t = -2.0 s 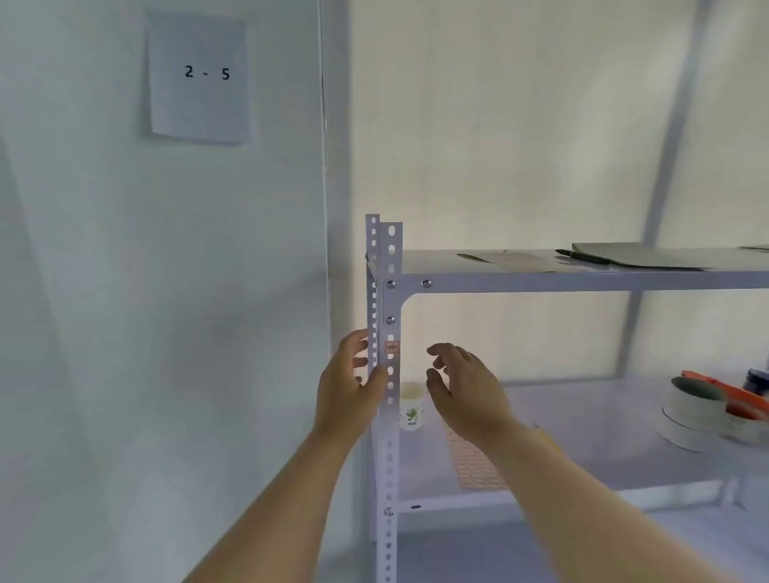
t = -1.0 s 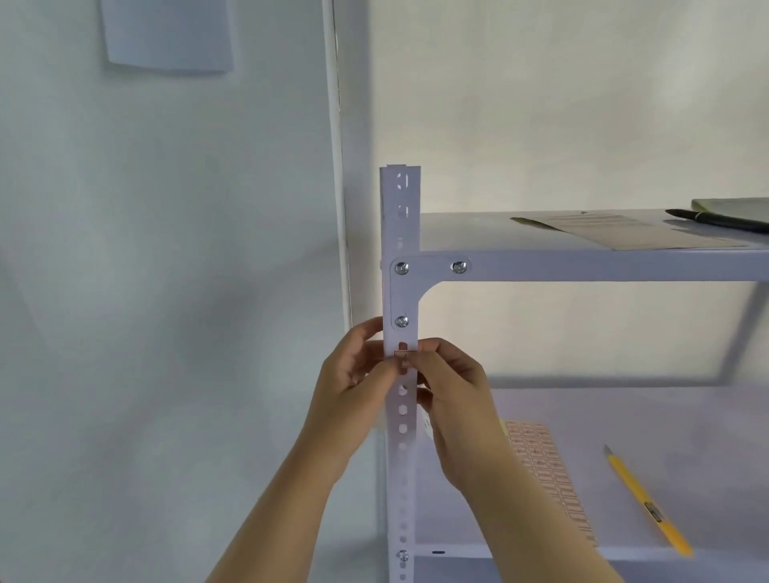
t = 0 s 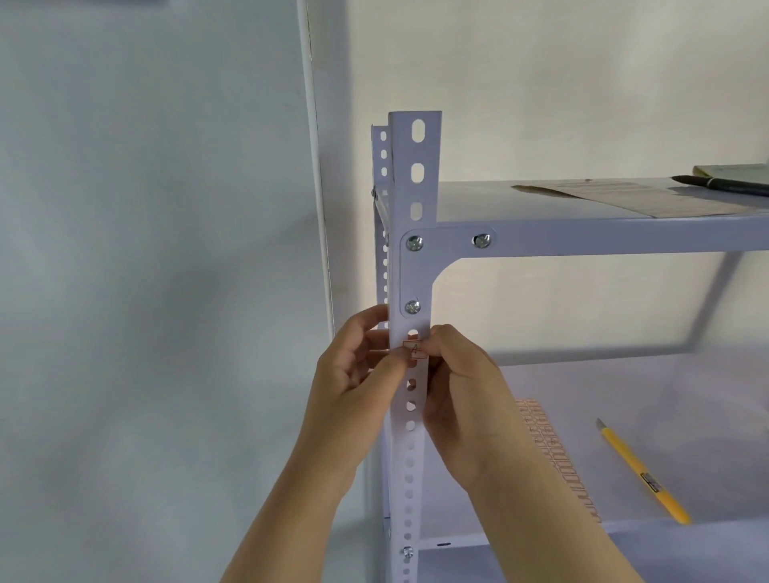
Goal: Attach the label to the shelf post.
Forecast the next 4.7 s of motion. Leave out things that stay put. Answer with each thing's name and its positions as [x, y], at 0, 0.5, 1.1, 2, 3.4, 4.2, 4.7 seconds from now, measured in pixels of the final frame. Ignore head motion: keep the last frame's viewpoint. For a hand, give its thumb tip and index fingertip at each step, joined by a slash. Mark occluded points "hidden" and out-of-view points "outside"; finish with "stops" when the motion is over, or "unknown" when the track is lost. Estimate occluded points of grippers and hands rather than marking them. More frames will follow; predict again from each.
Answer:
left hand: [404, 349]/[410, 309] [403, 351]/[409, 311] [404, 352]/[409, 311] [405, 352]/[407, 310] [406, 351]/[408, 310] [407, 352]/[399, 308] [403, 358]/[393, 342]
right hand: [419, 349]/[389, 343] [415, 347]/[398, 348] [411, 348]/[390, 351] [415, 350]/[391, 353] [434, 332]/[433, 351] [432, 345]/[430, 341] [430, 355]/[424, 358]

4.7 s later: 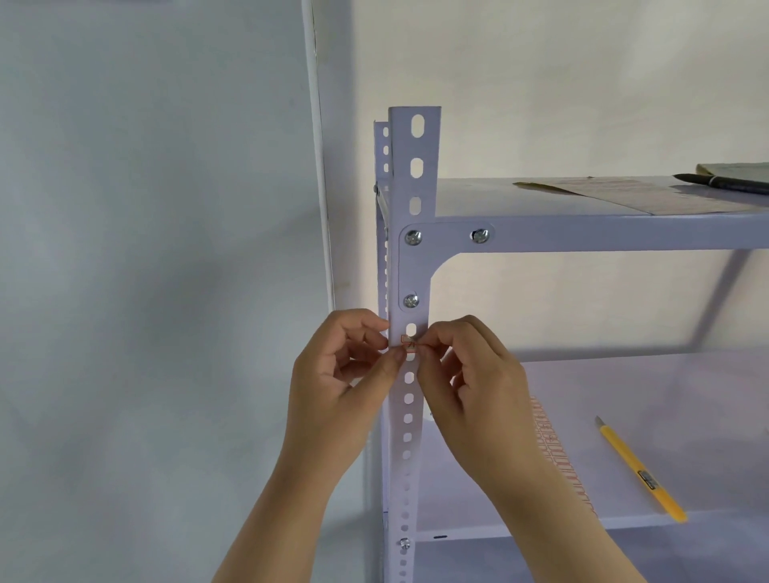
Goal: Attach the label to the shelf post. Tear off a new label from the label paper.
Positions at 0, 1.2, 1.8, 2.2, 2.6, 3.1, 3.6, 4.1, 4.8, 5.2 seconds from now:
small red-bordered label sticker: [410, 345] [439, 361] [477, 360] [467, 356] [468, 361] [496, 371] [556, 365] [615, 366] hidden hidden
left hand: [401, 352]/[390, 335] [419, 360]/[412, 362] [465, 371]/[475, 343] [458, 364]/[469, 338] [460, 366]/[469, 354] [479, 377]/[495, 379] [544, 371]/[562, 368] [603, 369]/[633, 355] [511, 354]/[530, 349] [457, 351]/[463, 353]
right hand: [426, 348]/[421, 351] [454, 355]/[452, 369] [478, 372]/[481, 357] [475, 364]/[462, 350] [481, 360]/[470, 362] [510, 371]/[500, 377] [558, 368]/[566, 355] [613, 385]/[624, 364] [534, 352]/[533, 356] [539, 343]/[539, 340]

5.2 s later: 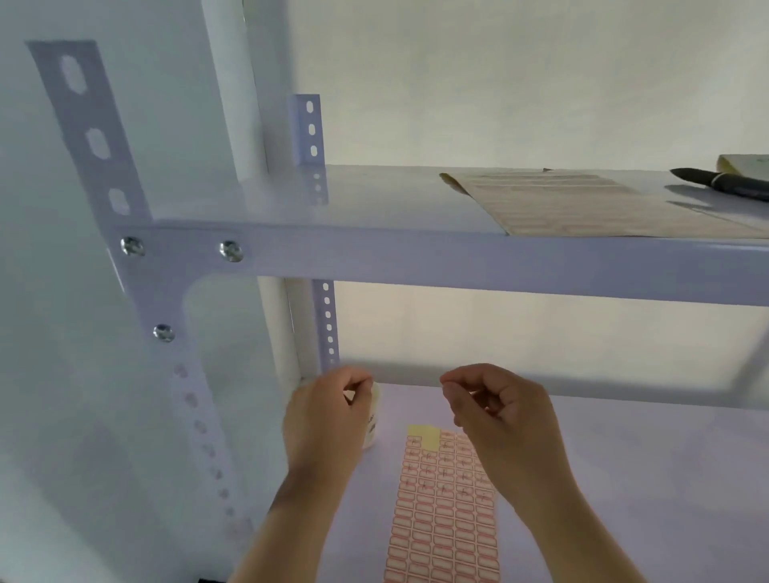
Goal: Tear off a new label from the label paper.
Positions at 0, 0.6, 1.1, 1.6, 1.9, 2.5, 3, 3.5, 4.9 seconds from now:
small red-bordered label sticker: hidden hidden hidden [459, 411] [462, 394] [459, 375] hidden hidden [450, 373]
sheet of red-bordered labels: [446, 505] [446, 505] [458, 506] [455, 491] [465, 480] [463, 472] [460, 471] [458, 481] [464, 481]
left hand: [364, 378]/[372, 381] [402, 391]/[412, 383] [448, 459]/[439, 424] [443, 420]/[418, 399] [457, 407]/[449, 395] [443, 382]/[464, 385] [445, 382]/[466, 390] [447, 372]/[458, 385] [437, 377]/[459, 383]
right hand: [447, 385]/[439, 384] [487, 413]/[475, 410] [476, 435]/[481, 407] [488, 416]/[481, 402] [481, 393]/[475, 386] [450, 389]/[457, 388] [452, 389]/[456, 394] [445, 388]/[455, 400] [452, 385]/[456, 395]

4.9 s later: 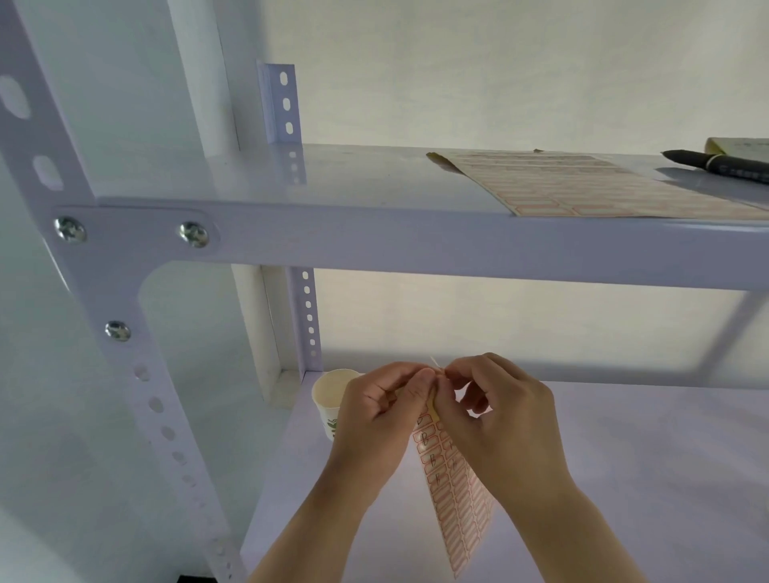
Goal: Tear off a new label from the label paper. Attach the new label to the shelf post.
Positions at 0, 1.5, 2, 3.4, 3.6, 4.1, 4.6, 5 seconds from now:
small red-bordered label sticker: [437, 365] [472, 378] [487, 404] [373, 476] [345, 518] [161, 468] [126, 399] [135, 391]
sheet of red-bordered labels: [451, 472] [460, 489] outside stops
left hand: [424, 370]/[447, 375] [421, 380]/[427, 384] [428, 396]/[427, 381] [359, 485]/[369, 480] [333, 520]/[337, 510] [155, 459]/[154, 464] [121, 401]/[114, 387] [123, 394]/[119, 385]
right hand: [440, 378]/[444, 388] [481, 374]/[476, 389] [493, 399]/[491, 416] [393, 480]/[373, 493] [372, 517]/[341, 555] [171, 475]/[141, 499] [145, 411]/[111, 411] [146, 401]/[144, 379]

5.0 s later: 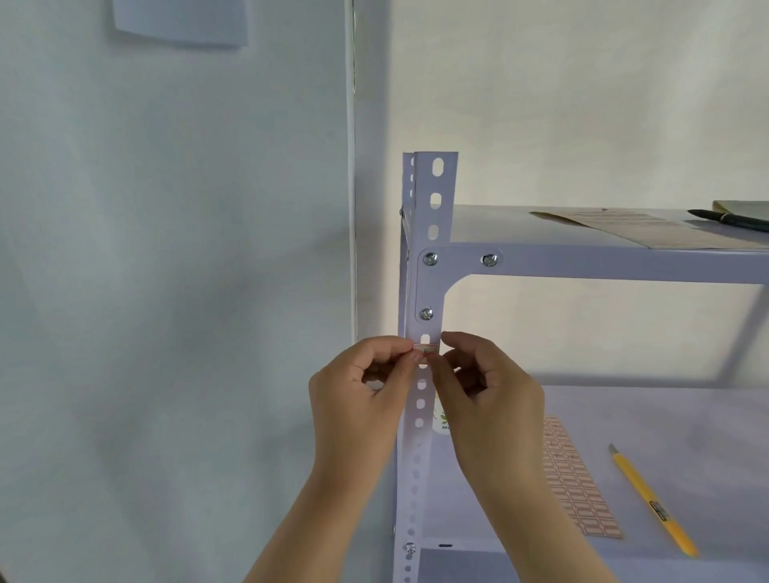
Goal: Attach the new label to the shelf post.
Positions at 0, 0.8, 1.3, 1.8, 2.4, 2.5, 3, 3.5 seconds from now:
left hand: [410, 354]/[412, 347] [421, 344]/[396, 328] [418, 350]/[409, 324] [408, 351]/[409, 325] stops
right hand: [434, 355]/[435, 341] [432, 351]/[434, 350] [428, 347]/[431, 358] [431, 349]/[426, 352] [427, 338]/[424, 357] [436, 345]/[426, 358] [430, 351]/[427, 363] [435, 352]/[424, 360]

